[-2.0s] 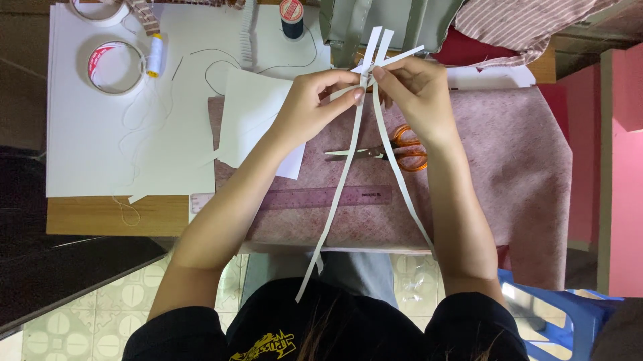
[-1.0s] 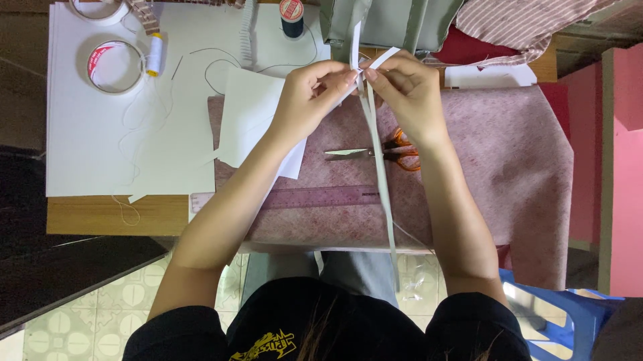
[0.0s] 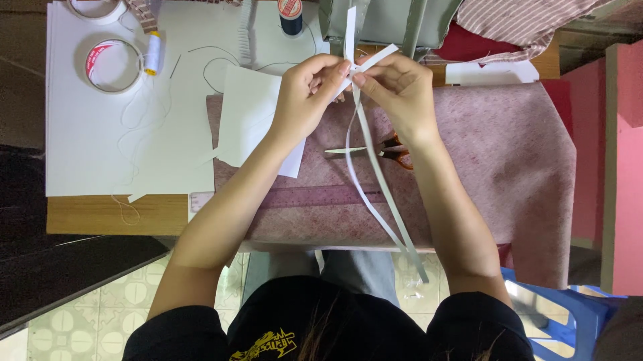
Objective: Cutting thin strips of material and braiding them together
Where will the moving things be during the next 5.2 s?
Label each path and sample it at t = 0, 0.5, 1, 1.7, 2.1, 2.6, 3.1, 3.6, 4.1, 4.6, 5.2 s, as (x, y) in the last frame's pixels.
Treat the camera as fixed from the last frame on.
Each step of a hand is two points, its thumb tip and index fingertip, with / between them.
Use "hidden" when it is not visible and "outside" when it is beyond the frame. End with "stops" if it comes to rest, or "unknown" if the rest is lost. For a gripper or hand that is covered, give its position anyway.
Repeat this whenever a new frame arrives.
bunch of thin white paper strips: (361, 115) (361, 116) (361, 115) (361, 112) (358, 112) (354, 111) (346, 112) (338, 114) (333, 113) (349, 115) (343, 118)
left hand: (346, 68)/(353, 71) (348, 66)/(354, 72) (348, 67)/(359, 65) (355, 75)/(362, 82) (349, 71)/(351, 83) (354, 74)/(354, 88) (350, 72)/(360, 78) (354, 79)/(346, 86) (350, 77)/(359, 65) (344, 78)/(358, 66) (347, 84)/(352, 82)
right hand: (355, 79)/(360, 64) (357, 78)/(359, 68) (363, 76)/(366, 61) (352, 82)/(368, 54) (355, 88)/(360, 65) (358, 87)/(364, 70) (361, 84)/(366, 76) (358, 86)/(363, 79) (361, 82)/(364, 72) (361, 80)/(361, 75) (354, 93)/(353, 86)

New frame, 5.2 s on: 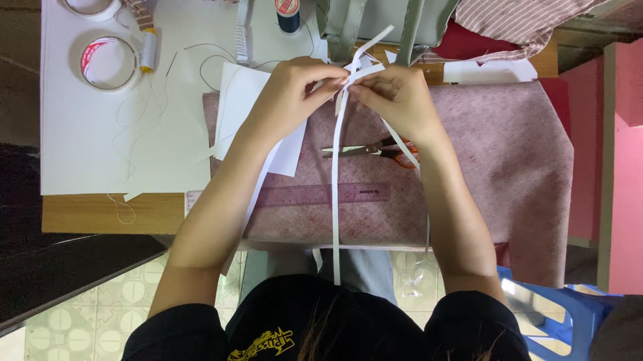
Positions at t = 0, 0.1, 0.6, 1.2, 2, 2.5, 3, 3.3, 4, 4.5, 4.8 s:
bunch of thin white paper strips: (341, 116) (340, 116) (338, 116) (349, 117) (356, 115) (350, 115) (365, 114) (372, 109) (353, 116) (345, 117) (345, 118)
left hand: (344, 83)/(349, 80) (343, 82)/(348, 80) (345, 77)/(356, 70) (346, 76)/(353, 74) (351, 81)/(354, 73) (343, 65)/(343, 65) (341, 63)/(343, 62) (339, 61)/(340, 61) (350, 72)/(349, 74) (351, 82)/(349, 80) (353, 84)/(352, 81)
right hand: (351, 91)/(351, 84) (350, 89)/(350, 85) (353, 76)/(354, 75) (353, 77)/(353, 71) (363, 68)/(365, 69) (351, 80)/(350, 69) (371, 62)/(372, 57) (397, 53)/(396, 50) (350, 80)/(355, 87) (353, 72)/(351, 72) (355, 72)/(358, 76)

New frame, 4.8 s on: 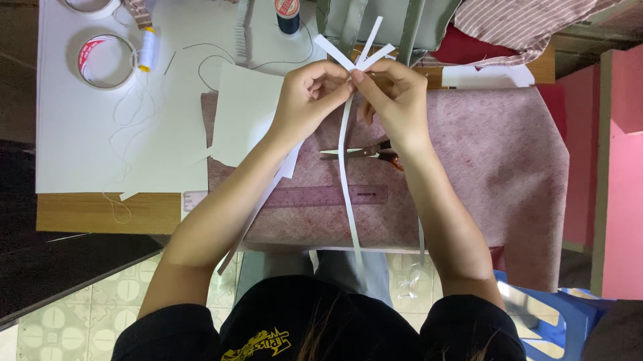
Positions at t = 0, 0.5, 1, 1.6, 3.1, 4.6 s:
left hand: (353, 87)/(352, 84) (353, 78)/(355, 86) (351, 76)/(343, 88) (350, 77)/(345, 81) (350, 80)/(348, 65) (343, 70)/(343, 73)
right hand: (355, 75)/(359, 79) (352, 83)/(356, 77) (347, 92)/(352, 77) (351, 84)/(352, 79) (362, 71)/(366, 71) (352, 76)/(356, 76)

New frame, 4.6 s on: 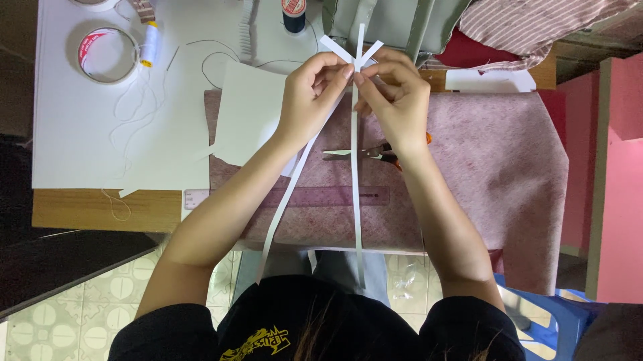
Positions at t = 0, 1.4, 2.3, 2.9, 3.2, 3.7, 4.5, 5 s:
bunch of thin white paper strips: (355, 120) (348, 120) (341, 120) (337, 122) (345, 122) (343, 123) stops
left hand: (350, 70)/(350, 73) (358, 79)/(360, 71) (351, 72)/(352, 62) (355, 78)/(358, 67) (350, 73)/(357, 60) (352, 72)/(362, 63) (349, 73)/(358, 56) (348, 74)/(358, 68)
right hand: (359, 76)/(362, 76) (361, 80)/(377, 73) (366, 68)/(371, 73) (366, 71)/(366, 73) (368, 69)/(367, 71) (364, 74)/(360, 78) (359, 81)/(359, 80) (360, 78)/(368, 78)

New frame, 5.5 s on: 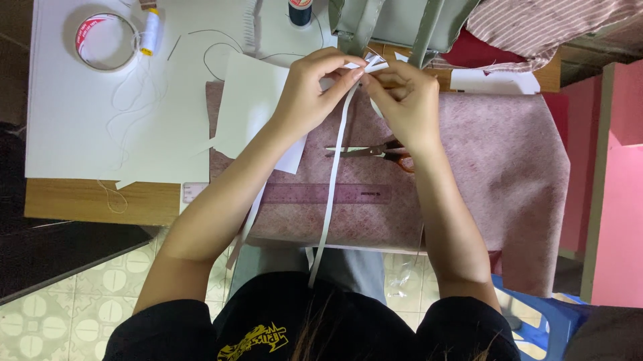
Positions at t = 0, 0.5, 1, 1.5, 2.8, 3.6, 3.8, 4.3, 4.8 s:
bunch of thin white paper strips: (343, 120) (357, 122) (355, 122) (348, 118) (352, 122) (342, 121) (335, 120) (334, 120) (325, 121)
left hand: (359, 70)/(366, 66) (359, 68)/(361, 48) (353, 81)/(367, 69) (359, 82)/(369, 79) (368, 87)/(365, 80) (365, 88)/(362, 79) (361, 83)/(365, 72) (349, 77)/(371, 61) (352, 76)/(372, 74)
right hand: (363, 79)/(365, 74) (370, 77)/(371, 64) (374, 75)/(372, 58) (375, 74)/(375, 59) (374, 77)/(377, 76) (371, 80)/(375, 80) (373, 78)/(378, 72) (384, 70)/(400, 75) (386, 73)/(392, 76)

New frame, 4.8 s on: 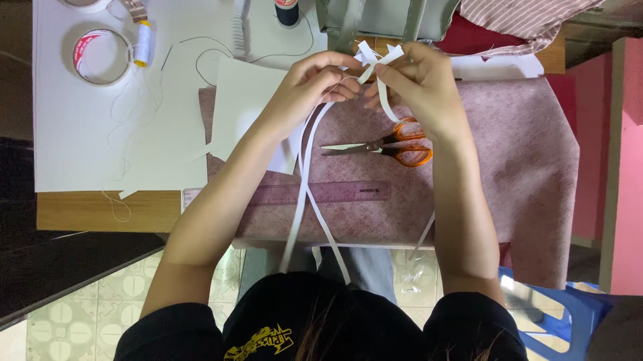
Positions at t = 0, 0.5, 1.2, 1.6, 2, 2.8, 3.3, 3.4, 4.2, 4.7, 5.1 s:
bunch of thin white paper strips: (316, 120) (346, 121) (354, 120) (354, 120) (352, 117) (328, 103) (331, 109) (331, 110) (348, 114) (352, 115) (356, 116)
left hand: (340, 73)/(361, 69) (361, 91)/(361, 98) (365, 94)/(358, 104) (360, 87)/(361, 89) (356, 78)/(359, 80) (354, 84)/(368, 56) (358, 83)/(377, 50) (360, 87)/(377, 51) (372, 108)/(386, 75) (370, 105)/(378, 103) (372, 105)/(367, 118)
right hand: (375, 67)/(382, 70) (375, 70)/(375, 70) (371, 75)/(373, 80) (373, 71)/(381, 76) (375, 64)/(386, 70) (377, 50)/(390, 63) (379, 59)/(380, 55) (380, 58)/(383, 55) (388, 59)/(386, 56) (381, 55)/(386, 58) (380, 56)/(389, 61)

